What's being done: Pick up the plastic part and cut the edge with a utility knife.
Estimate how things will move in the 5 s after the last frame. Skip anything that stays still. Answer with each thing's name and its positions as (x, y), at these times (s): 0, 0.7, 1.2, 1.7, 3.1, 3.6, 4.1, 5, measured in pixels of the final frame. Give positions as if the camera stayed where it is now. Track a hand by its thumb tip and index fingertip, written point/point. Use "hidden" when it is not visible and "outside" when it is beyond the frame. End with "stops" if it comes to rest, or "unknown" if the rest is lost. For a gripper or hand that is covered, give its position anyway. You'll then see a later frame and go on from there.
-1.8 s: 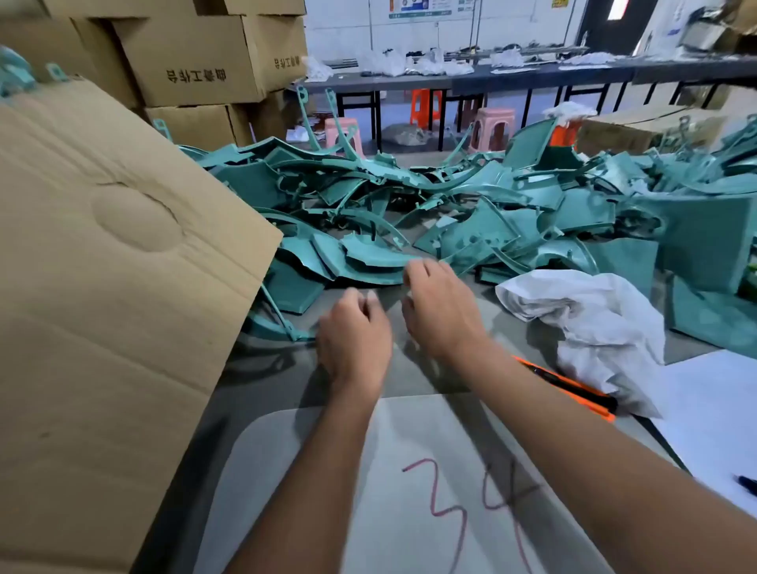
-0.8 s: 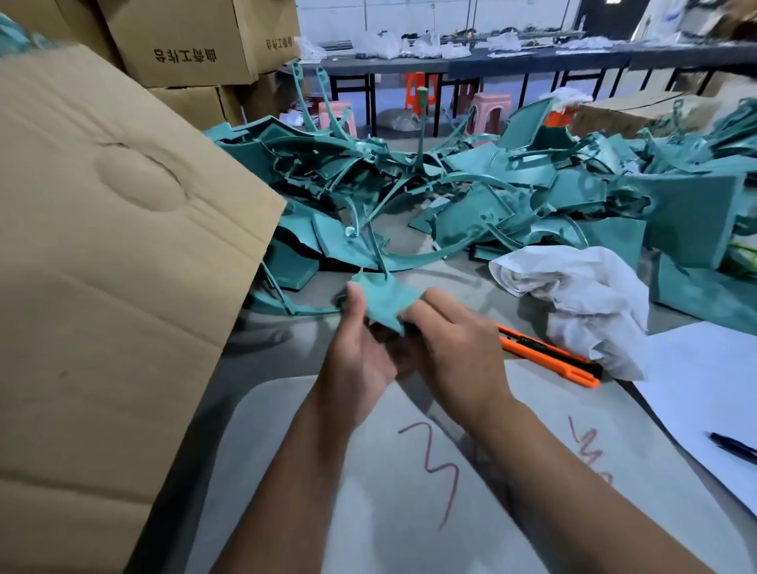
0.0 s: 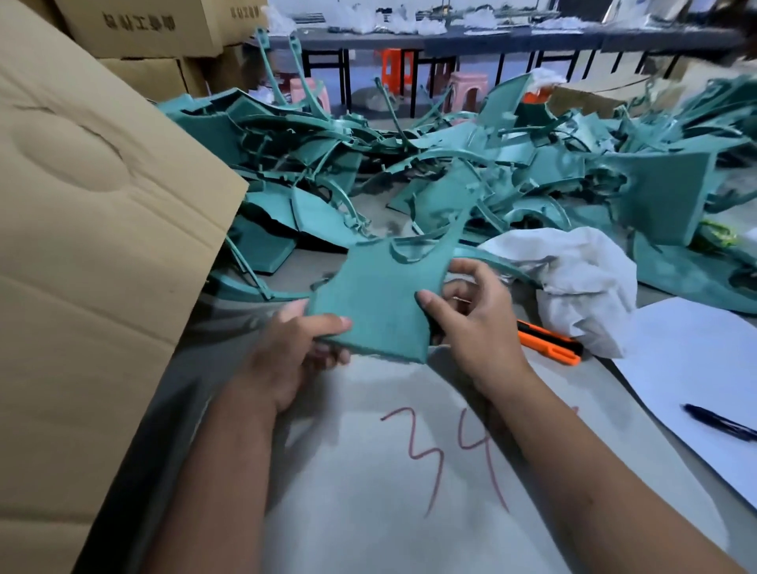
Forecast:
teal plastic part with long curved arm: (381, 296) (354, 262) (344, 277) (395, 298) (401, 303) (359, 262) (310, 264) (334, 267)
orange utility knife: (542, 340) (542, 340) (484, 313) (483, 315) (471, 349) (454, 348) (429, 349) (391, 321)
left hand: (349, 323)/(349, 319) (351, 281)/(331, 263) (342, 292)/(316, 290) (374, 299)/(371, 289) (345, 298)/(352, 282) (348, 272)/(353, 270) (297, 277)/(301, 285) (334, 276)/(337, 279)
right hand: (420, 294)/(442, 271) (414, 300)/(412, 262) (485, 320)/(504, 306) (474, 289)/(480, 293) (459, 263)/(449, 277) (432, 303)/(433, 312) (413, 335)/(431, 349) (396, 305)/(412, 316)

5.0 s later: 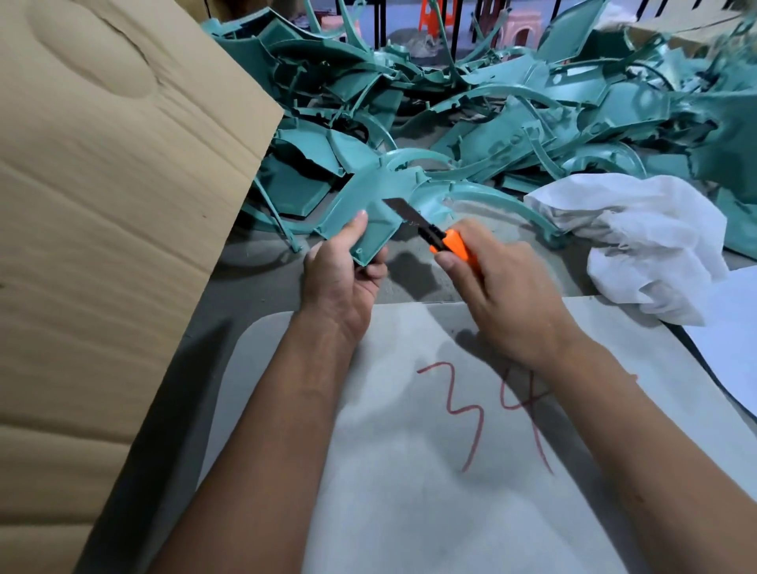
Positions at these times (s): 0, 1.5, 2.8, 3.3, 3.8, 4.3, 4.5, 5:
teal plastic part with long curved arm: (373, 204) (384, 207) (413, 189) (410, 193) (425, 204) (444, 228) (450, 236) (443, 238)
orange utility knife: (455, 246) (483, 226) (525, 210) (519, 212) (496, 223) (527, 224) (529, 221) (520, 227)
left hand: (370, 217)/(374, 221) (371, 228)/(381, 225) (381, 228)/(394, 227) (375, 230)/(386, 231) (406, 252)/(409, 240) unknown
right hand: (441, 248)/(456, 263) (468, 227)/(487, 249) (519, 206)/(524, 237) (509, 209)/(516, 238) (493, 218)/(496, 245) (520, 197)/(511, 180) (517, 195)/(511, 202) (500, 210)/(501, 191)

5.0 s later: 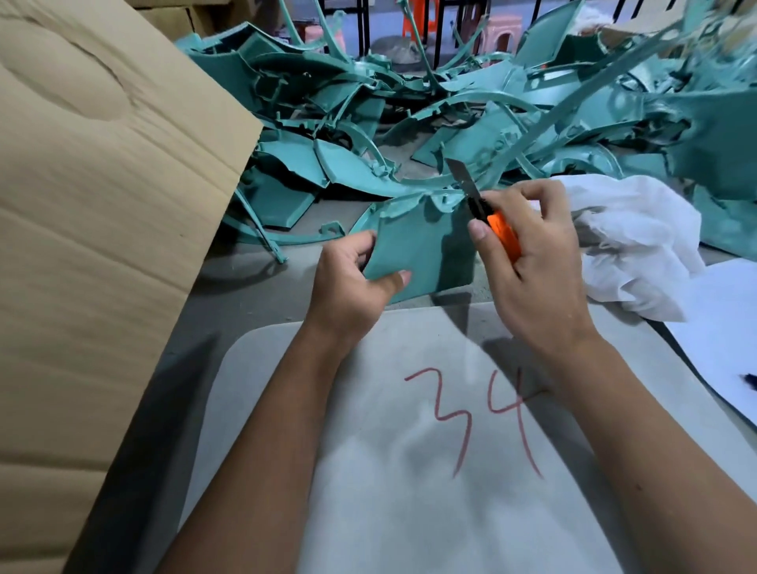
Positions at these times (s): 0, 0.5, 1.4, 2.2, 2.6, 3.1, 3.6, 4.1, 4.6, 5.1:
teal plastic part with long curved arm: (426, 246) (415, 249) (430, 258) (386, 261) (390, 267) (392, 269) (391, 277) (393, 277) (400, 285) (393, 266)
orange utility knife: (500, 233) (467, 243) (497, 232) (503, 237) (518, 225) (525, 223) (559, 212) (518, 232) (498, 246) (482, 243)
left hand: (410, 275)/(408, 241) (410, 268)/(403, 232) (417, 284)/(424, 240) (366, 274)/(375, 241) (370, 279)/(382, 249) (371, 278)/(377, 257) (366, 287)/(376, 261) (369, 289)/(379, 262) (374, 297)/(385, 271) (367, 278)/(379, 254)
right hand: (480, 217)/(481, 197) (449, 231)/(453, 241) (474, 223)/(499, 252) (481, 230)/(502, 253) (497, 216)/(515, 241) (504, 213)/(523, 241) (544, 190)/(550, 216) (500, 227)/(508, 232) (483, 242)/(492, 250) (466, 239)/(472, 247)

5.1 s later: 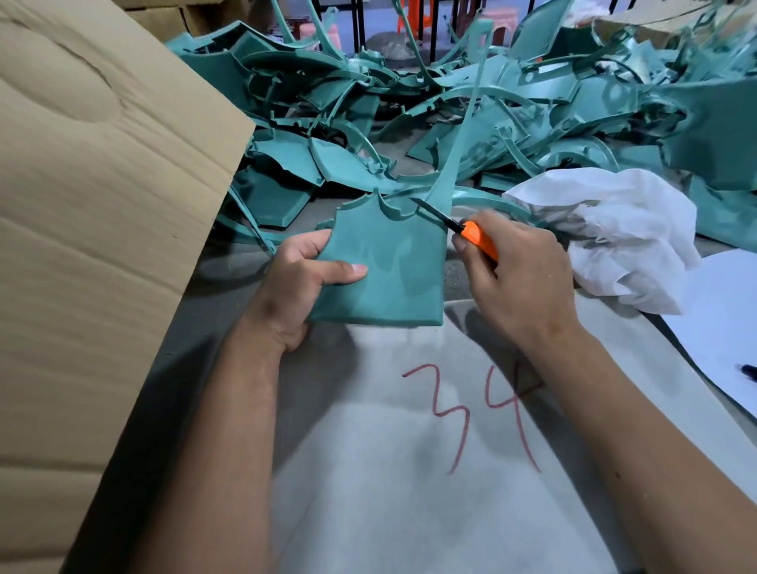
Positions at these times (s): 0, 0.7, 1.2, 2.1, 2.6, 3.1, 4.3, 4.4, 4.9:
teal plastic part with long curved arm: (388, 263) (383, 195) (367, 222) (341, 209) (335, 212) (369, 200) (400, 206) (428, 246) (424, 241)
orange utility knife: (477, 238) (522, 236) (529, 230) (540, 214) (485, 236) (553, 210) (513, 238) (535, 251) (515, 235)
left hand: (362, 275)/(374, 251) (381, 233)/(387, 216) (341, 228)/(398, 214) (354, 253)/(348, 213) (349, 252)/(344, 214) (364, 248)/(375, 224) (389, 252)/(391, 255) (396, 255)/(416, 225) (347, 210)/(373, 210)
right hand: (460, 234)/(467, 243) (487, 199)/(488, 206) (482, 213)/(477, 222) (529, 209)/(544, 236) (472, 233)/(490, 255) (545, 200)/(557, 225) (507, 244)/(514, 260) (518, 204)/(512, 233) (474, 220)/(485, 214)

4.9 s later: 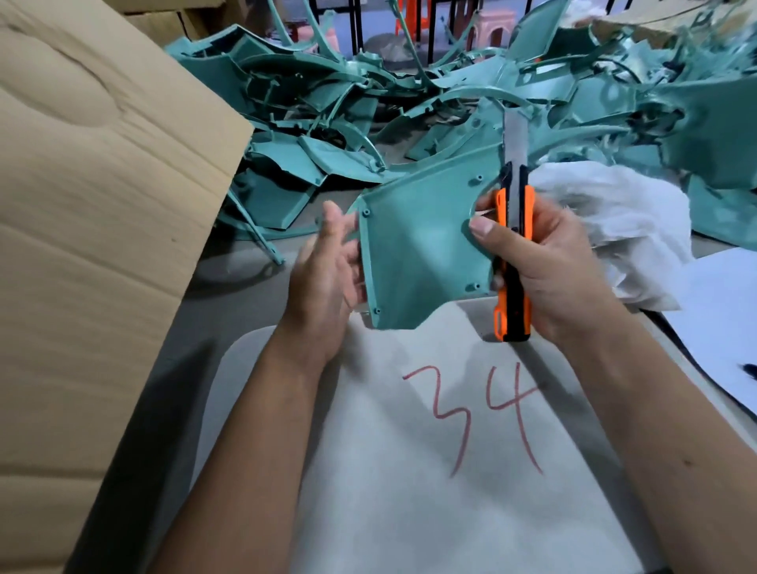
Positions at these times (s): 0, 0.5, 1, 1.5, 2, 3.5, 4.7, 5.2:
teal plastic part with long curved arm: (423, 243) (392, 205) (412, 216) (387, 235) (348, 243) (356, 212) (379, 187) (383, 186)
orange utility knife: (515, 237) (489, 224) (540, 214) (534, 209) (571, 205) (537, 241) (461, 261) (457, 252)
left hand: (346, 213)/(372, 212) (345, 238)/(361, 217) (389, 247)/(386, 248) (362, 262)/(360, 239) (329, 260)/(321, 220) (357, 247)/(340, 197) (360, 219)/(359, 213) (368, 215)/(367, 215)
right hand: (473, 221)/(484, 216) (463, 212)/(479, 224) (517, 190)/(522, 209) (507, 195)/(512, 208) (546, 191)/(553, 206) (530, 186)/(506, 220) (440, 253)/(467, 287) (433, 245)/(457, 270)

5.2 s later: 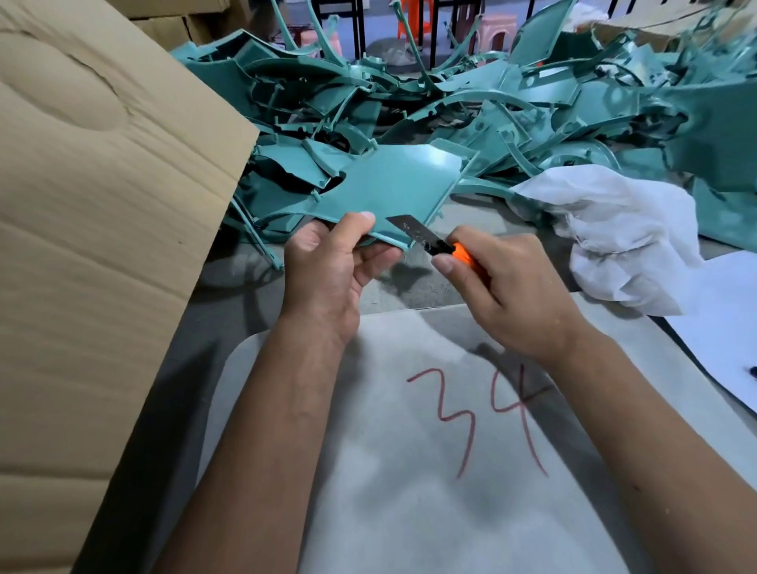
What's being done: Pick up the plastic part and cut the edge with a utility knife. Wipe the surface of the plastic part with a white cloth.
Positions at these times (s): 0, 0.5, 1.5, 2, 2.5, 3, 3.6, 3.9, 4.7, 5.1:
teal plastic part with long curved arm: (388, 189) (387, 177) (405, 201) (398, 196) (398, 194) (412, 187) (376, 184) (381, 187) (388, 173) (423, 197)
orange utility knife: (461, 254) (450, 249) (537, 208) (529, 207) (546, 204) (560, 238) (508, 235) (509, 281) (509, 281) hidden
white cloth: (622, 231) (622, 231) (622, 231) (622, 231) (622, 231) (622, 231) (622, 231) (622, 231) (463, 225) (496, 256)
left hand: (372, 218)/(371, 218) (363, 206)/(361, 208) (371, 220)/(373, 216) (366, 218)/(370, 216) (363, 218)/(368, 213) (388, 231)/(383, 214) (378, 234)/(372, 216) (378, 237)/(370, 217) (416, 240)/(401, 202) (424, 247)/(422, 210)
right hand: (438, 248)/(462, 273) (429, 244)/(453, 262) (524, 194)/(537, 232) (513, 196)/(520, 231) (528, 189)/(527, 226) (580, 175)/(541, 218) (499, 239)/(507, 220) (578, 224)/(620, 173) (445, 232)/(440, 221) (471, 226)/(475, 264)

